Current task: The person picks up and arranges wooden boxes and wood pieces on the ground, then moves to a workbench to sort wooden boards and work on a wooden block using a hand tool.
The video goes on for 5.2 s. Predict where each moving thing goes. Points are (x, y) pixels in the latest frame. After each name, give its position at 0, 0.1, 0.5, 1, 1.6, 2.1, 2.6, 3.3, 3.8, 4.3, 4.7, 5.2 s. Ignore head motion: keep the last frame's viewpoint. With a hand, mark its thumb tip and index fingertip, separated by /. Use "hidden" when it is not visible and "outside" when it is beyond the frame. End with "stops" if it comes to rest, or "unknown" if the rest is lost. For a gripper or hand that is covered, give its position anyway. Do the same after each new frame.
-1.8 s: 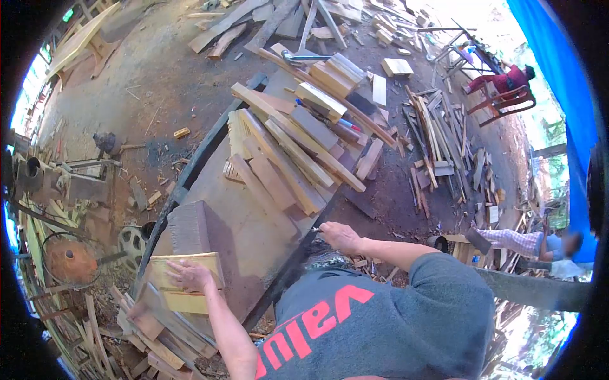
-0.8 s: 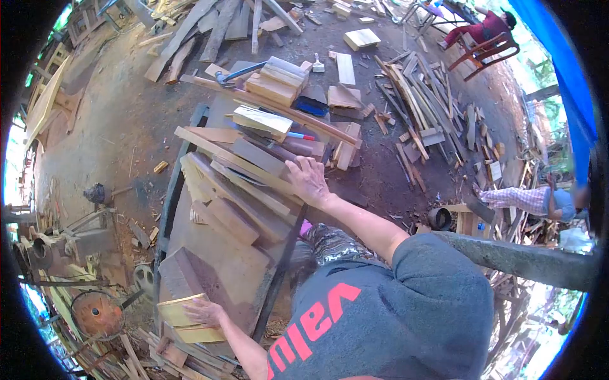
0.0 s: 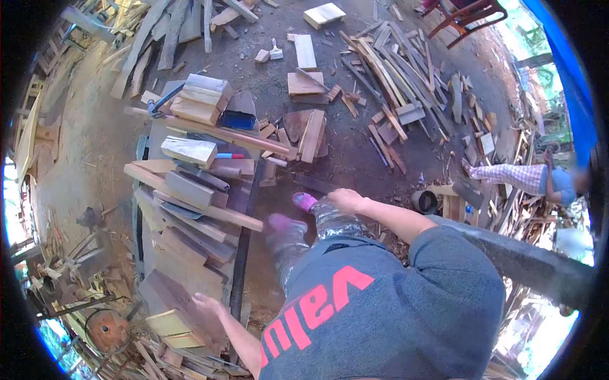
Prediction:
long dark hand tool with blue tip: (313, 79) (313, 79) (313, 79) (313, 79) (313, 79) (310, 78) (314, 83) (337, 124) (343, 151) (332, 114) (330, 94) (318, 86)
left hand: (196, 293)/(192, 294) (205, 286)/(201, 287) (268, 263)/(270, 264) (345, 193)/(340, 197) (388, 164)/(376, 170) (372, 148)/(361, 157) (370, 149)/(359, 157) (333, 134)/(331, 132) (347, 158)/(343, 166) (343, 116)/(342, 120) (346, 98)/(346, 104) (341, 97)/(335, 104)
right hand: (335, 203)/(332, 202) (347, 199)/(349, 197) (363, 184)/(364, 183) (386, 114)/(386, 115) (321, 94)/(321, 94) (323, 88)/(327, 83) (326, 94)/(328, 94) (348, 112)/(352, 115) (305, 89)/(306, 87) (352, 108)/(353, 108) (373, 110)/(373, 112) (320, 53)/(316, 60)

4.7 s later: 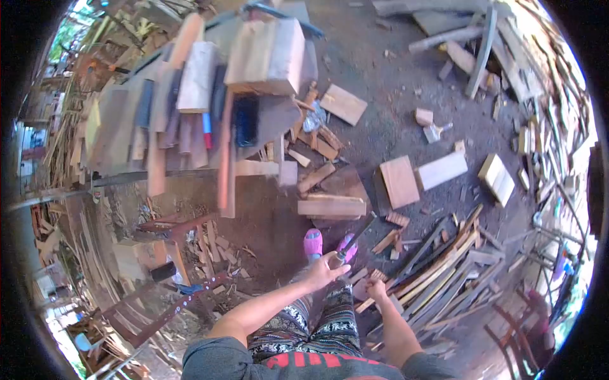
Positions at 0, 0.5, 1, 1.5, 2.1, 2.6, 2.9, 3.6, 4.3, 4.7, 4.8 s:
long dark hand tool with blue tip: (355, 239) (333, 237) (248, 257) (222, 251) (212, 257) (187, 212) (207, 114) hidden hidden hidden hidden
left hand: (349, 267)/(342, 265) (308, 282)/(301, 270) (224, 285)/(218, 273) (193, 287)/(193, 271) (184, 293)/(187, 279) (173, 265)/(175, 255) (197, 164)/(184, 143) (67, 161)/(71, 158) unknown
right hand: (367, 285)/(366, 284) (381, 241)/(365, 234) (273, 238)/(276, 241) (233, 232)/(237, 235) (217, 238)/(225, 242) (226, 230)/(230, 235) (281, 262)/(283, 266) (303, 274)/(303, 276) (255, 136)/(260, 149) (279, 213)/(282, 221) (280, 221)/(285, 228)

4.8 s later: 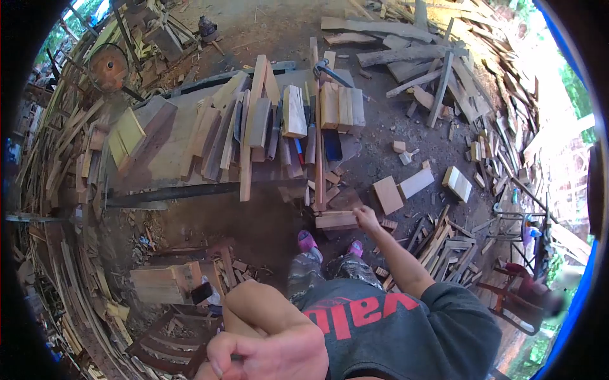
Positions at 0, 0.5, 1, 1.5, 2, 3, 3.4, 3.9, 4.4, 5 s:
left hand: outside (358, 273)/(361, 277) (382, 276)/(377, 272) (361, 298)/(358, 296) (351, 316)/(346, 314) (312, 343)/(314, 341) (327, 355)/(328, 354) (337, 360)/(338, 362) (300, 344)/(299, 344) (287, 306)/(288, 308)
right hand: (353, 208)/(354, 214) (367, 225)/(354, 230) (393, 247)/(369, 256) (365, 291)/(360, 296) (350, 304)/(353, 307) (326, 325)/(331, 322) (323, 316)/(325, 312) (328, 309)/(331, 305) (337, 300)/(339, 296) (395, 282)/(397, 277)

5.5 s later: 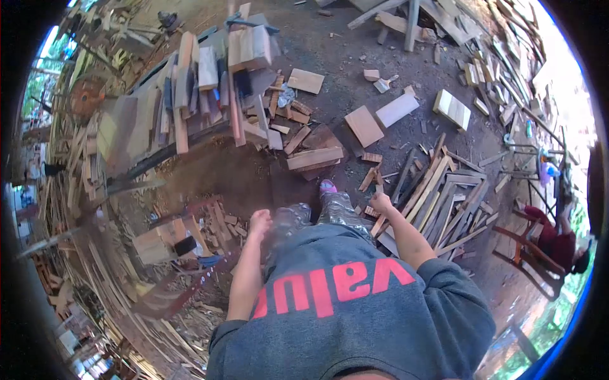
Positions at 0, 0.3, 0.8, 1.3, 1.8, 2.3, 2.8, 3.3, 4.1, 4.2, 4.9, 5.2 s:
wide reddish-brown wooden box stool: (364, 126) (364, 126) (364, 126) (364, 126) (364, 126) (364, 123) (356, 126) (378, 118) (462, 104) (462, 106) stops
left hand: (268, 211)/(267, 211) (265, 208)/(264, 209) (276, 181)/(275, 182) (291, 200)/(289, 204) (359, 182)/(351, 183) (386, 179)/(375, 176) (374, 181)/(365, 180) (375, 172)/(365, 170) (390, 158)/(382, 155) (391, 160)/(383, 157) (399, 138)/(391, 137) (412, 107)/(407, 106)
right hand: (370, 202)/(373, 201) (375, 199)/(378, 198) (376, 210)/(377, 210) (403, 191)/(404, 192) (432, 140)/(432, 143) (381, 131)/(384, 128) (365, 129)/(367, 129) (390, 118)/(388, 121) (460, 108)/(460, 109) (459, 109)/(459, 110) (437, 112)/(433, 114) (414, 107)/(408, 116)

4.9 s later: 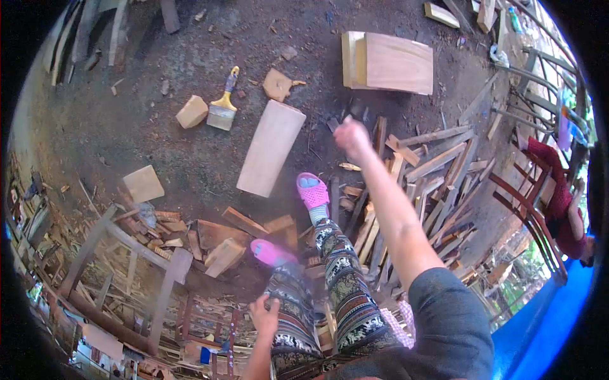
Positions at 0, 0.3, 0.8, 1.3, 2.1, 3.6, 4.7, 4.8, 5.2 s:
wide reddish-brown wooden box stool: (398, 64) (398, 64) (398, 64) (398, 64) (411, 71) (330, 58) (422, 70) (422, 69) (417, 62)
narrow pale wooden box stool: (270, 148) (271, 148) (289, 169) (376, 170) (399, 156) (362, 54) stops
left hand: (275, 304)/(265, 299) (258, 292)/(249, 282) (214, 258)/(210, 251) (326, 69)/(317, 55) (416, 50)/(396, 42) (316, 14)/(296, 28) (430, 43)/(411, 41) (427, 39)/(410, 38) (310, 74)/(294, 63)
right hand: (351, 114)/(342, 124) (292, 141)/(295, 149) (315, 149)/(304, 150) (421, 166)/(391, 156) (438, 157)/(418, 149) (424, 87)/(412, 91) (441, 86)/(431, 84) (440, 86)/(430, 85) (373, 140)/(368, 144)

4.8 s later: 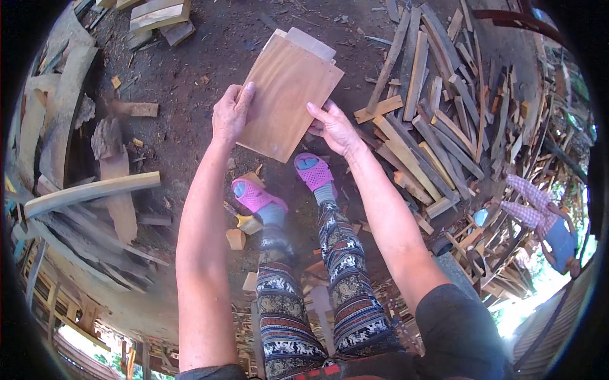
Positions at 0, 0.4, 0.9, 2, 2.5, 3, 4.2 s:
left hand: (248, 86)/(244, 96) (246, 212)/(234, 208) (320, 316)/(307, 307) (369, 311)/(362, 307) (371, 316)/(362, 312) (358, 327)/(342, 321) (344, 341)/(343, 330)
right hand: (312, 104)/(310, 96) (330, 178)/(332, 178) (351, 246)/(348, 228) (378, 265)/(384, 257) (405, 269)/(404, 265) (382, 264)/(377, 246) (383, 279)/(388, 263)

